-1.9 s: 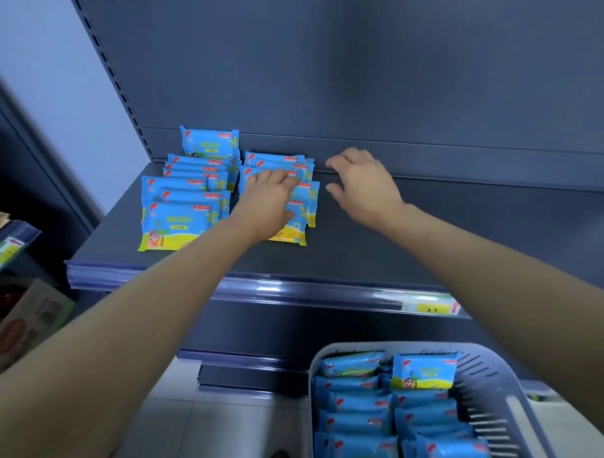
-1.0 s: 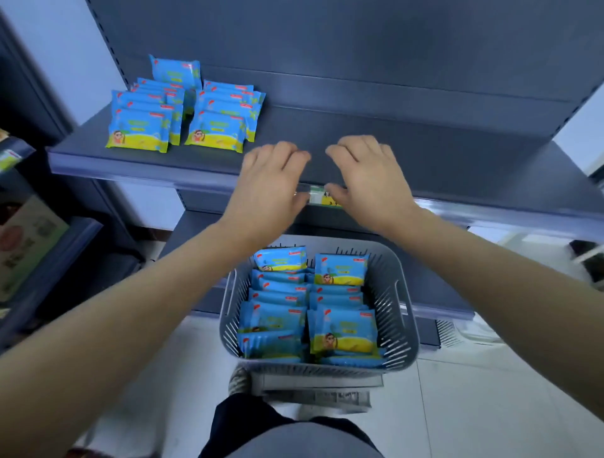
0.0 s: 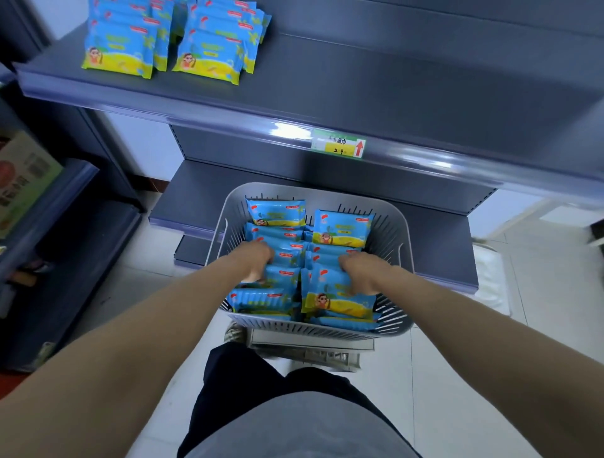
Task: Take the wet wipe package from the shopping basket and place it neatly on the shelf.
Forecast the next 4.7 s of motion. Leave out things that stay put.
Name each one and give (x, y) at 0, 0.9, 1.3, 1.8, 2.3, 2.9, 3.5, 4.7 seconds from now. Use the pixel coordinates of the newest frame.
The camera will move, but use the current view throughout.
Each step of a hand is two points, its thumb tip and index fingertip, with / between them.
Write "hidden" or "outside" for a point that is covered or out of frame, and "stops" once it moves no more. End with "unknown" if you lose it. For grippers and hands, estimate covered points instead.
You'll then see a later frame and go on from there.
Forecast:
blue wet wipe package: (272, 279) (208, 90) (169, 60) (178, 57) (207, 61) stops
blue wet wipe package: (340, 292) (276, 55) (215, 57) (207, 36) stops
blue wet wipe package: hidden (333, 287) (333, 287) (333, 287) (333, 287) (333, 287) (333, 287) (338, 262)
left hand: (263, 277)/(265, 262) (195, 86)/(190, 68) (152, 50)/(150, 37) (165, 46)/(168, 34) (202, 43)/(208, 24) (230, 1)/outside (293, 161)/(306, 111) (256, 262)/(259, 257)
right hand: (346, 292)/(345, 268) (278, 48)/(278, 31) (213, 51)/(214, 30) (210, 32)/(212, 9) outside outside (344, 157)/(346, 128) (351, 250)/(342, 242)

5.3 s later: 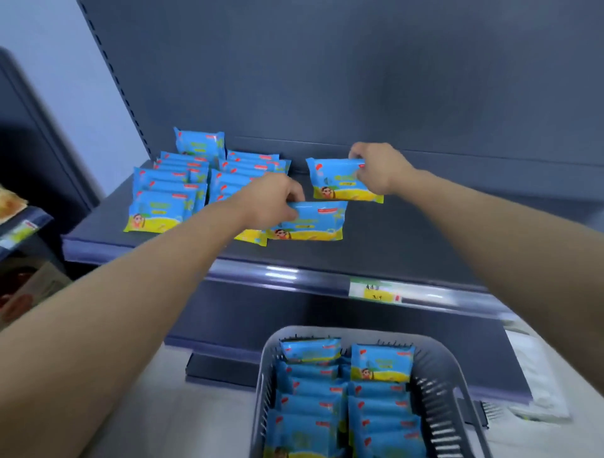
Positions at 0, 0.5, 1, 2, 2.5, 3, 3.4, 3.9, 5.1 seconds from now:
blue wet wipe package: (309, 221) (312, 192) (321, 178) (322, 183) (322, 183) (322, 183) (322, 183) (322, 183) hidden
blue wet wipe package: (343, 179) (320, 162) (344, 174) (344, 174) (344, 174) (344, 174) (344, 174) (344, 174) hidden
blue wet wipe package: (300, 436) (300, 436) (300, 436) (300, 436) (300, 436) (300, 436) (302, 441) (303, 444) (323, 217)
blue wet wipe package: (389, 445) (389, 445) (389, 445) (389, 445) (389, 445) (389, 445) (390, 445) (391, 443) (331, 183)
left hand: (292, 212)/(298, 209) (307, 178)/(309, 175) (316, 159)/(321, 156) (403, 121)/(412, 58) (488, 293)/(492, 214) (324, 412)/(322, 379) (298, 431)/(301, 398) (295, 439)/(295, 424) (317, 212)/(320, 203)
right hand: (362, 168)/(353, 162) (332, 158)/(333, 151) (346, 141)/(344, 132) (444, 114)/(464, 47) (497, 261)/(508, 198) (392, 409)/(378, 385) (399, 431)/(390, 418) (399, 441)/(402, 434) (336, 182)/(335, 172)

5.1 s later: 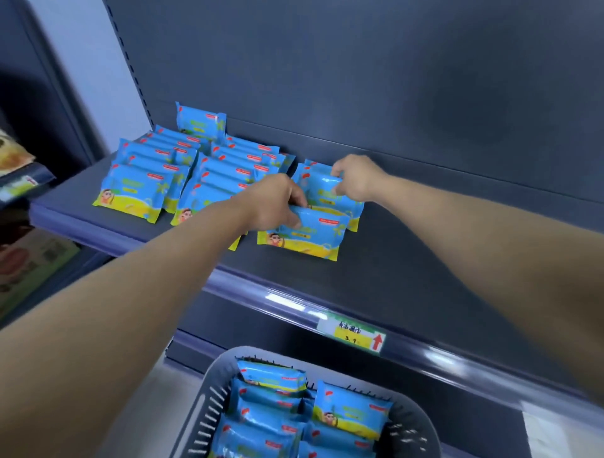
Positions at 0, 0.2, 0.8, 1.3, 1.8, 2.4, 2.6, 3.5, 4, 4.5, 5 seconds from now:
blue wet wipe package: (304, 232) (308, 225) (314, 206) (309, 210) (309, 210) (309, 210) (309, 210) (309, 210) (309, 210) hidden hidden
blue wet wipe package: (330, 192) (321, 181) (322, 185) (322, 185) (322, 185) (322, 185) (322, 185) (322, 185) (322, 185) hidden hidden
blue wet wipe package: hidden hidden hidden hidden (247, 451) (247, 451) (250, 457) (258, 414) (248, 277) (285, 231) (305, 226)
blue wet wipe package: hidden hidden hidden hidden outside outside outside (326, 399) (327, 238) (320, 206) (328, 203)
left hand: (298, 225)/(305, 214) (305, 215)/(309, 203) (313, 191)/(315, 175) (307, 133)/(310, 86) (241, 173)/(241, 41) (257, 452)/(273, 413) (249, 454)/(261, 417) (251, 400)/(270, 383) (243, 274)/(240, 254) (277, 226)/(281, 212) (303, 214)/(309, 192)
right hand: (334, 191)/(337, 179) (331, 179)/(331, 172) (339, 163)/(336, 152) (341, 140)/(346, 99) (340, 163)/(378, 33) outside/(321, 442) outside (351, 401)/(341, 380) (337, 233)/(334, 217) (327, 197)/(332, 190) (347, 182)/(347, 167)

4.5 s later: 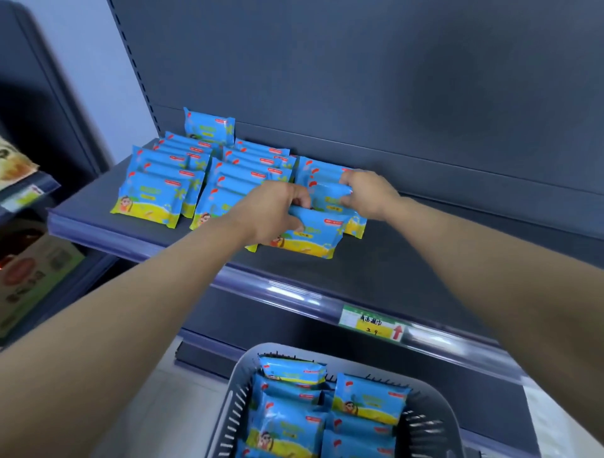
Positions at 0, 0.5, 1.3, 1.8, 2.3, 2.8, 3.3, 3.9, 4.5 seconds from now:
blue wet wipe package: (308, 232) (323, 226) (322, 236) (322, 236) (322, 236) (322, 236) (322, 236) (322, 236) hidden
blue wet wipe package: (287, 428) (287, 428) (287, 428) (287, 428) (287, 428) (289, 434) (285, 422) (257, 276) (283, 244)
blue wet wipe package: (359, 447) (359, 447) (359, 447) (359, 447) (359, 447) (354, 453) (365, 431) (357, 242) (326, 219)
left hand: (300, 227)/(303, 214) (320, 215)/(324, 192) (339, 115)/outside (347, 306)/(370, 205) (302, 433)/(307, 386) (290, 429)/(296, 390) (283, 425)/(285, 400) (257, 279)/(250, 255) (272, 239)/(276, 222)
right hand: (342, 197)/(346, 190) (364, 182)/(363, 168) (409, 112)/outside (415, 323)/(457, 244) outside/(368, 414) outside/(366, 428) (381, 441)/(373, 411) (365, 244)/(369, 218) (337, 222)/(340, 203)

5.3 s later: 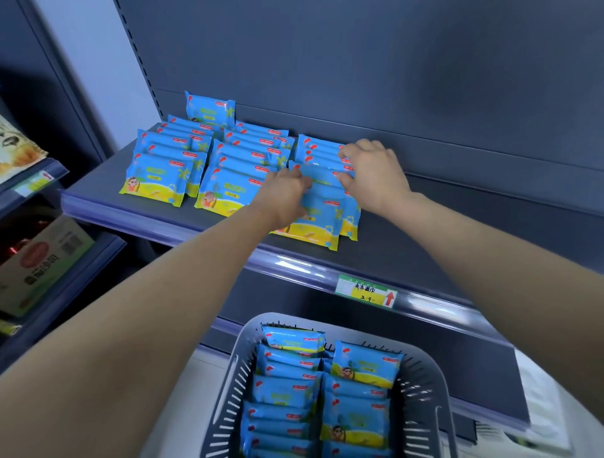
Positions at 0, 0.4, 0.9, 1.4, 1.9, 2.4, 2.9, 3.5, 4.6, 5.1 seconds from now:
blue wet wipe package: (293, 340) (293, 340) (293, 340) (293, 340) (300, 344) (288, 349) (325, 316) (413, 212) (409, 178) (403, 179)
blue wet wipe package: (366, 365) (366, 365) (366, 365) (366, 365) (357, 369) (362, 373) (387, 288) (450, 170) (467, 167) (467, 167)
left hand: (307, 211)/(309, 181) (295, 190)/(298, 154) (284, 272)/(288, 227) (317, 396)/(318, 356) (315, 381)/(310, 349) (285, 353)/(285, 332) (320, 328)/(316, 310) (402, 199)/(418, 191) (409, 165)/(410, 145) (416, 154)/(416, 131)
right hand: (341, 170)/(343, 153) (333, 179)/(333, 148) (342, 251)/(346, 207) (385, 374)/(379, 348) (390, 379)/(380, 351) (395, 371)/(376, 350) (428, 286)/(409, 261) (489, 158)/(468, 147) (452, 138)/(445, 131) (448, 149)/(449, 125)

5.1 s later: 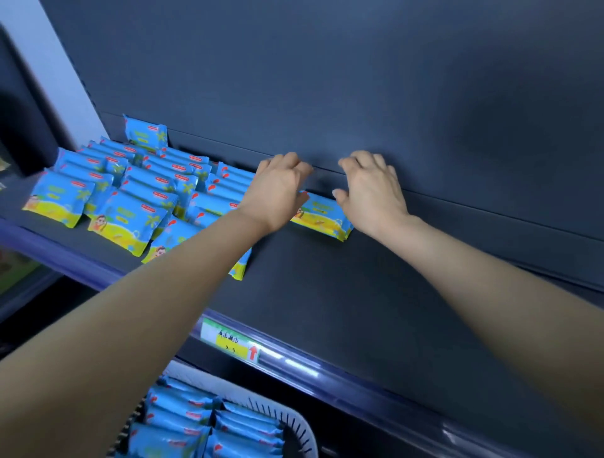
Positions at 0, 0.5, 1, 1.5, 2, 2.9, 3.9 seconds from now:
blue wet wipe package: (158, 455) (158, 455) (158, 455) (158, 455) outside (153, 417) (300, 253)
blue wet wipe package: outside outside outside outside outside (237, 350) (317, 212)
left hand: (306, 190)/(310, 166) (156, 184)/(145, 94) outside/(38, 404) outside/(168, 438) (146, 447)/(162, 418) (133, 406)/(137, 393) (292, 245)/(297, 234)
right hand: (337, 187)/(343, 161) (246, 171)/(266, 85) outside/(152, 389) outside outside (259, 345)/(256, 318) (325, 213)/(330, 201)

